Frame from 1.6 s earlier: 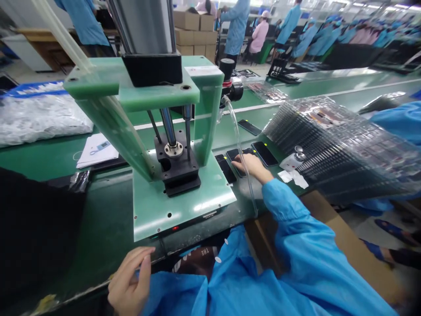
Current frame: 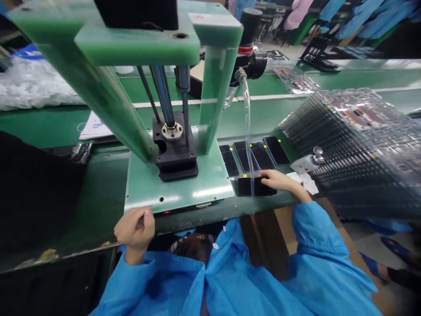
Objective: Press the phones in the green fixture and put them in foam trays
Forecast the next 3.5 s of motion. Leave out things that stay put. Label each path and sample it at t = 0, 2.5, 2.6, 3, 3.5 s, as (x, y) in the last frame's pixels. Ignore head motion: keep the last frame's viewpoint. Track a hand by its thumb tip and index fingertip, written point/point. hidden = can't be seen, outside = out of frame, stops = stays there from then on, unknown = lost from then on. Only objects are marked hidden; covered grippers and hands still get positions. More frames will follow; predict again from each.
blue phone with yellow sticker: (257, 186) hidden hidden (246, 189) (246, 189)
blue phone with yellow sticker: (245, 157) hidden hidden hidden (259, 149)
left hand: (147, 211)/(152, 209) (188, 205)/(182, 179) (188, 205)/(182, 179) stops

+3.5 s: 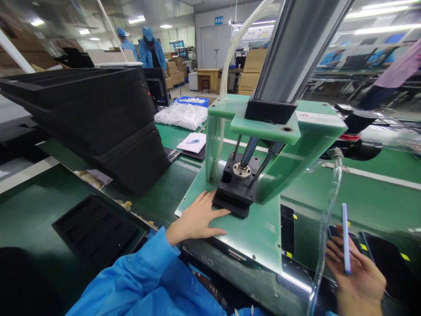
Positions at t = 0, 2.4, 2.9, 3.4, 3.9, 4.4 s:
blue phone with yellow sticker: (346, 239) (351, 238) (370, 256) (349, 251) (349, 253) (349, 254)
left hand: (226, 235)/(231, 211) (219, 218)/(234, 206) (224, 230)/(228, 210) stops
right hand: (345, 250)/(337, 228) (360, 250)/(352, 229) (365, 266)/(354, 237) (348, 262)/(338, 233) stops

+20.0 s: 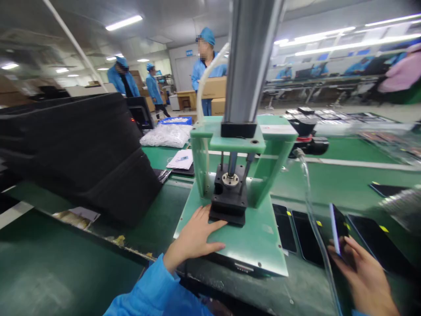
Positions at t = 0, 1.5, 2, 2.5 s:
blue phone with yellow sticker: (339, 231) (345, 232) (298, 231) (248, 230)
blue phone with yellow sticker: hidden hidden (231, 219) (175, 245)
left hand: (223, 249)/(226, 222) (223, 239)/(224, 218) (231, 221)/(231, 210) (159, 277)/(161, 258)

